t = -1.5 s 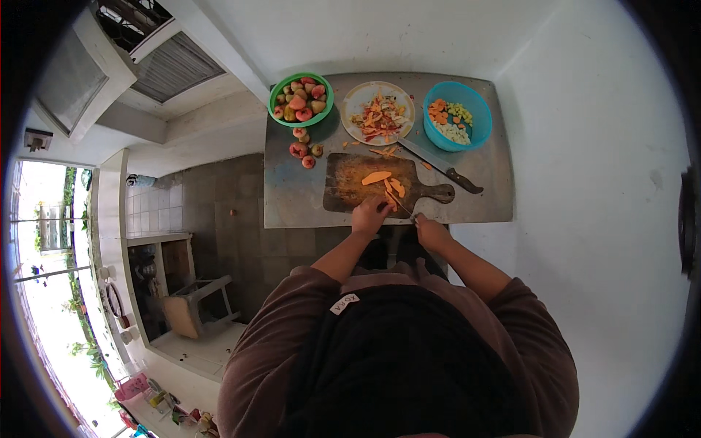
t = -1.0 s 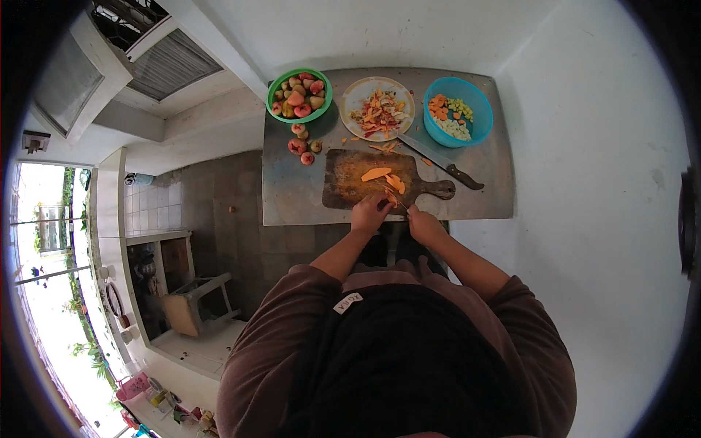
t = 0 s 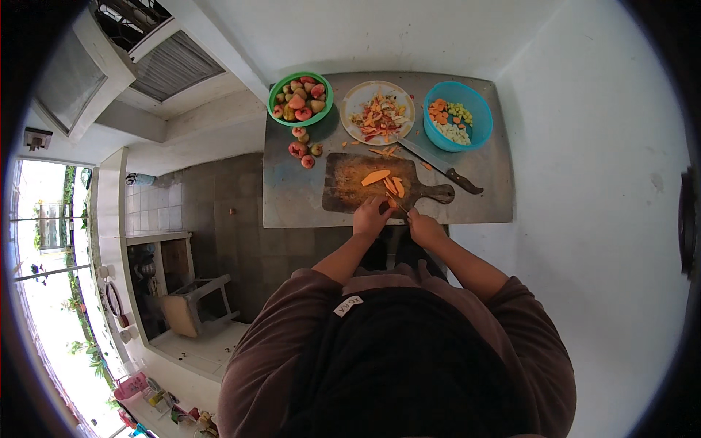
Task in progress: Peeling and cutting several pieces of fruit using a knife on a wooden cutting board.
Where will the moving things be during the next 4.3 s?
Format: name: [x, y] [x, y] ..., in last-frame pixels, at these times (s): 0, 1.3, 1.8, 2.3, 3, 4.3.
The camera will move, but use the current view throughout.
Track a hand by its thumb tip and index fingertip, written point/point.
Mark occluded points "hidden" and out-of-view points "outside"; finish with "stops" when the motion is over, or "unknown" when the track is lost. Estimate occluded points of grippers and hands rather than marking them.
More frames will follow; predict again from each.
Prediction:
small paring knife: [402, 209] [403, 212] [406, 206] [407, 208] [407, 212] [403, 194]
left hand: [394, 209]/[385, 198] [391, 209]/[385, 201] [391, 215]/[393, 203] [388, 227]/[396, 208] [388, 228]/[396, 209] [388, 233]/[393, 207]
right hand: [412, 221]/[414, 217] [410, 220]/[414, 219] [411, 220]/[415, 217] [413, 221]/[417, 219] [414, 224]/[419, 222] [413, 200]/[412, 197]

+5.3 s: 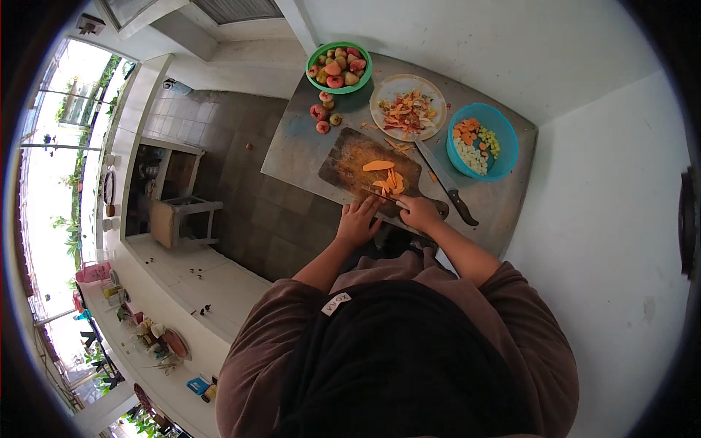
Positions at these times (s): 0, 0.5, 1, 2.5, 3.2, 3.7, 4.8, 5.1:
small paring knife: [389, 198] [397, 202] [402, 203] [400, 209] [404, 214] [401, 215] [404, 213] [399, 204]
long orange fruit wedge: [378, 165] [378, 165] [378, 165] [378, 165] [378, 165] [378, 165] [368, 164] [362, 173]
left hand: [379, 221]/[379, 198] [381, 219]/[382, 203] [385, 198]/[379, 193] [387, 203]/[377, 201] [386, 202]/[373, 202] [385, 203]/[372, 203] [369, 170]/[372, 151] [356, 177]/[362, 160]
right hand: [407, 210]/[394, 195] [409, 203]/[409, 200] [407, 209]/[409, 201] [407, 221]/[411, 218] [412, 225]/[415, 226] [410, 225]/[414, 224] [406, 220]/[410, 218] [398, 212]/[403, 213]

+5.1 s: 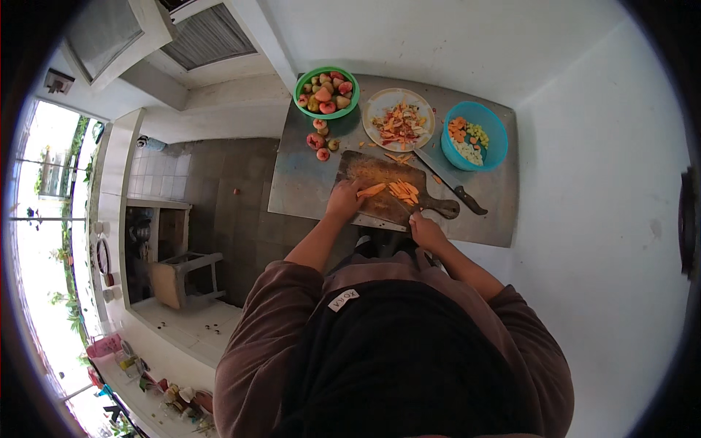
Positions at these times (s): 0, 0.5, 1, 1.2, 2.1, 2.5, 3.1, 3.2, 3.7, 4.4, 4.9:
small paring knife: [410, 212] [401, 210] [399, 211] [400, 216] [397, 214] [395, 210] [400, 209] [394, 206] [392, 210] stops
right hand: [411, 221]/[415, 221] [404, 222]/[409, 222] [405, 224]/[409, 225] [406, 230]/[411, 230] [404, 228]/[408, 229] [400, 222]/[405, 223] [403, 223]/[408, 223] [401, 221]/[406, 220] [397, 225]/[402, 224] [396, 221]/[401, 221] [394, 226]/[399, 225]

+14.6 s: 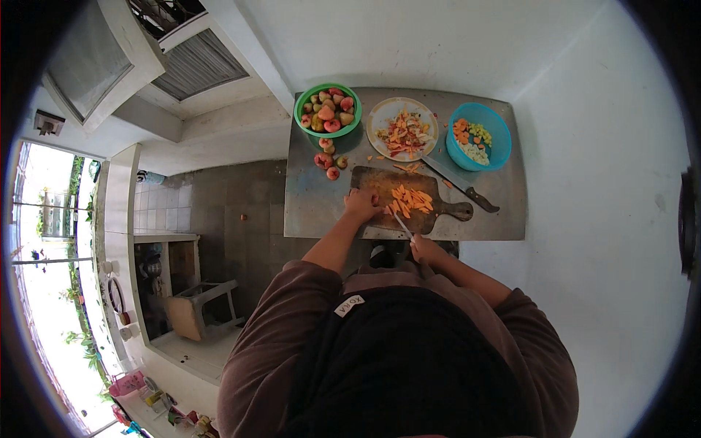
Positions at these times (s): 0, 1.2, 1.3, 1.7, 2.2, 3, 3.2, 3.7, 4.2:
small paring knife: [403, 226] [400, 224] [401, 223] [396, 226] [396, 227] [432, 218] [440, 203] [446, 194] [477, 157]
wooden cutting board: [394, 199] [394, 199] [394, 199] [394, 199] [394, 199] [394, 199] [393, 200] [400, 209] [412, 183]
left hand: [382, 212]/[371, 204] [384, 212]/[370, 205] [384, 212]/[370, 205] [381, 213]/[370, 204] [381, 213]/[370, 204] [369, 204]/[365, 195] [368, 206]/[355, 189] [354, 209]/[346, 208] [364, 189]/[358, 186]
right hand: [410, 243]/[415, 240] [404, 240]/[408, 239] [404, 240]/[409, 237] [400, 242]/[406, 239] [403, 242]/[407, 239] [435, 227]/[437, 221] [444, 219]/[448, 206] [455, 211]/[453, 196] [489, 171]/[484, 162]

